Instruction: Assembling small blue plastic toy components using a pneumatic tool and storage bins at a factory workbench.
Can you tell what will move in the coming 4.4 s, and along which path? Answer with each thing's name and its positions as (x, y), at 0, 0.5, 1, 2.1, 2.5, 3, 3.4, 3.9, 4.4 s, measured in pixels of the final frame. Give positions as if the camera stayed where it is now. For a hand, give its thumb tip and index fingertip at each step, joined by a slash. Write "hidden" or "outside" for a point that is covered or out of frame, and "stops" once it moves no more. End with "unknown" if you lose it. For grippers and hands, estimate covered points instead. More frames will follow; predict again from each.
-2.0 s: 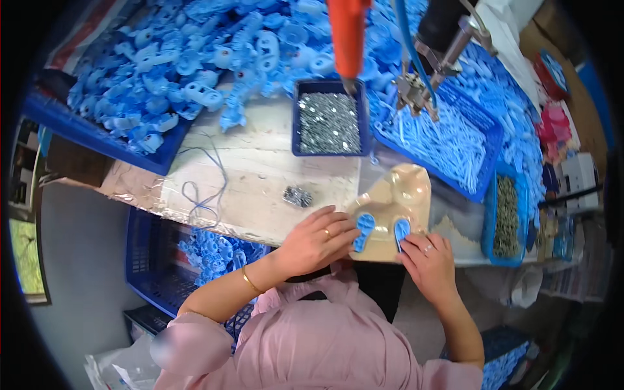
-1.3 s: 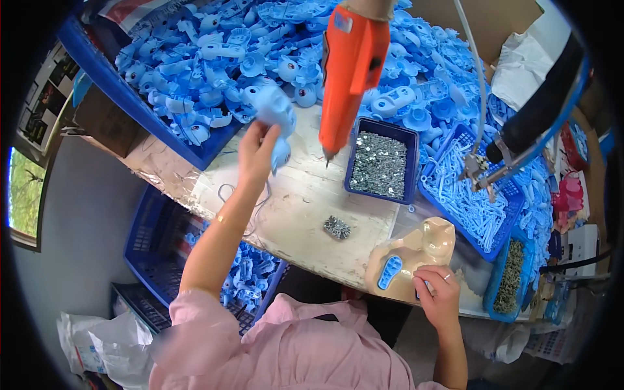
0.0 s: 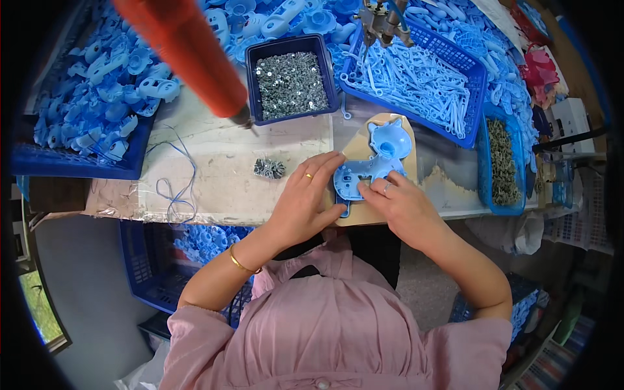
blue plastic link rod: hidden hidden hidden (388, 165) (386, 168) (389, 176) (392, 196) (366, 176) (369, 178)
small metal spring: hidden hidden hidden (502, 159) (476, 162) (395, 173) (401, 192) (396, 175) (388, 177)
left hand: (339, 208)/(342, 157) (338, 206)/(341, 158) (355, 194)/(362, 159) (381, 174)/(385, 181) (379, 173)/(386, 177) (388, 182)/(380, 179) (384, 196)/(377, 187) (356, 195)/(358, 161) (351, 185)/(351, 166)
right hand: (383, 205)/(362, 186) (381, 183)/(371, 171) (418, 76)/(421, 78) (499, 157)/(501, 157) (493, 149)/(481, 135) (406, 175)/(393, 165) (404, 192)/(401, 187) (395, 179)/(398, 166) (389, 180)/(390, 169)

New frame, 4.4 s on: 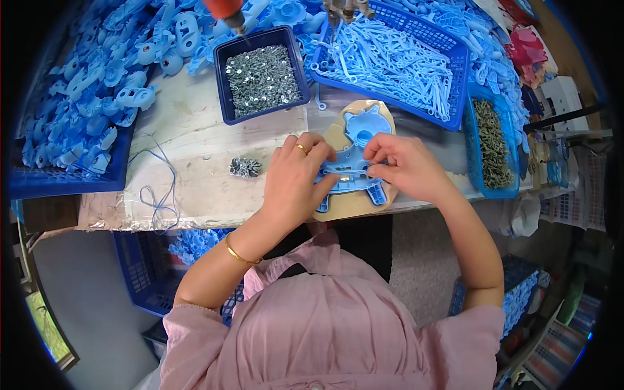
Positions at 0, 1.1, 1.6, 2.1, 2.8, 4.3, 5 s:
blue animal-shaped toy shell: (358, 159) (358, 159) (358, 159) (358, 159) (353, 176) (361, 157) (366, 150)
blue plastic link rod: (349, 170) (319, 172) (319, 172) hidden hidden hidden hidden
orange electric screwdriver: (225, 9) outside (365, 26) (385, 38) (381, 55) (131, 41) (131, 41)
black pneumatic screwdriver: (346, 10) (346, 10) (346, 10) hidden hidden outside (476, 60)
left hand: (331, 178)/(330, 158) (262, 97)/(259, 91) (275, 87)/(271, 89) (324, 171)/(315, 163) (330, 181)/(330, 165) (341, 203)/(342, 169) (359, 195)/(362, 175)
right hand: (372, 170)/(372, 158) (199, 29)/(217, 5) (300, 63)/(305, 37) (297, 93)/(297, 55) (299, 118)/(298, 76) unknown

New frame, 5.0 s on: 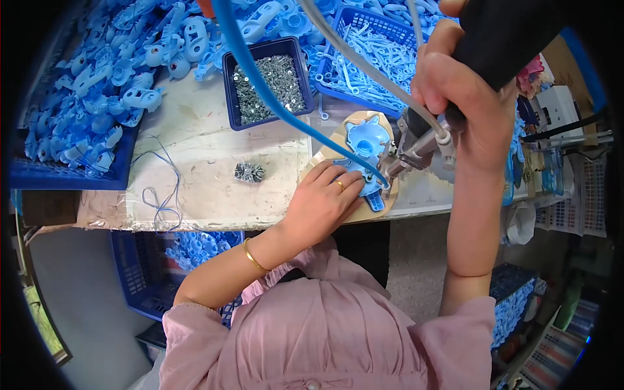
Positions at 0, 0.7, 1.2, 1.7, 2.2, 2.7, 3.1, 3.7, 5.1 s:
blue plastic toy leg: (375, 202) (339, 246) hidden hidden hidden hidden hidden hidden hidden
blue animal-shaped toy shell: (364, 159) (379, 191) hidden hidden hidden hidden hidden hidden hidden
black pneumatic screwdriver: (468, 73) outside outside stops
blue plastic toy leg: hidden hidden hidden (395, 184) (371, 187) (374, 198) stops
blue plastic toy leg: hidden hidden hidden hidden hidden (387, 162) (341, 183) (322, 205) (322, 205)
blue animal-shaped toy shell: hidden hidden hidden hidden hidden hidden (170, 48) (195, 138) (355, 160)
left hand: (357, 201)/(360, 182) (313, 232)/(313, 220) (244, 281)/(241, 247) (375, 212)/(396, 188) (368, 218)/(378, 191) (193, 122)/(187, 109) (189, 62)/(184, 55) (154, 171)/(162, 171) (322, 202)/(321, 154)

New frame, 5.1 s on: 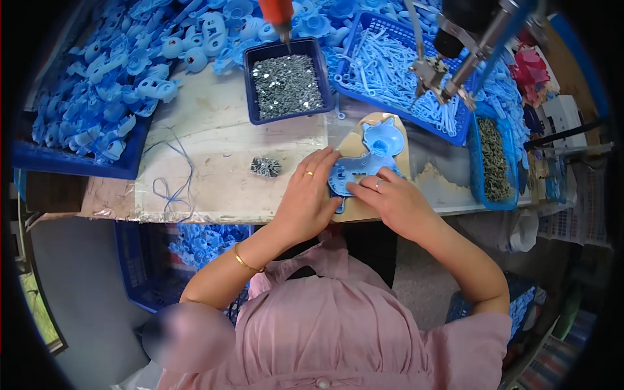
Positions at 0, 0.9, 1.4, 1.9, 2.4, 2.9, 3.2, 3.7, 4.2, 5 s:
blue plastic link rod: hidden hidden (359, 154) (379, 181) (376, 190) (390, 194) (386, 203) (377, 188) (357, 174) (360, 175)
small metal spring: hidden hidden hidden hidden (485, 156) (402, 188) (399, 202) (384, 186) (382, 170) hidden
left hand: (336, 201)/(338, 154) (361, 193)/(368, 159) (361, 162)/(371, 171) (379, 189)/(385, 197) (376, 187)/(379, 194) (390, 194)/(381, 193) (385, 201)/(380, 190) (373, 196)/(371, 192) (345, 184)/(341, 155) (345, 179)/(341, 176)
right hand: (374, 203)/(352, 186) (437, 85)/(435, 77) (430, 175)/(428, 160) (487, 160)/(487, 152) (493, 154)/(487, 147) (409, 186)/(404, 181) (406, 203)/(404, 201) (386, 196)/(384, 183) (383, 175)/(383, 159) (381, 178)/(380, 167)

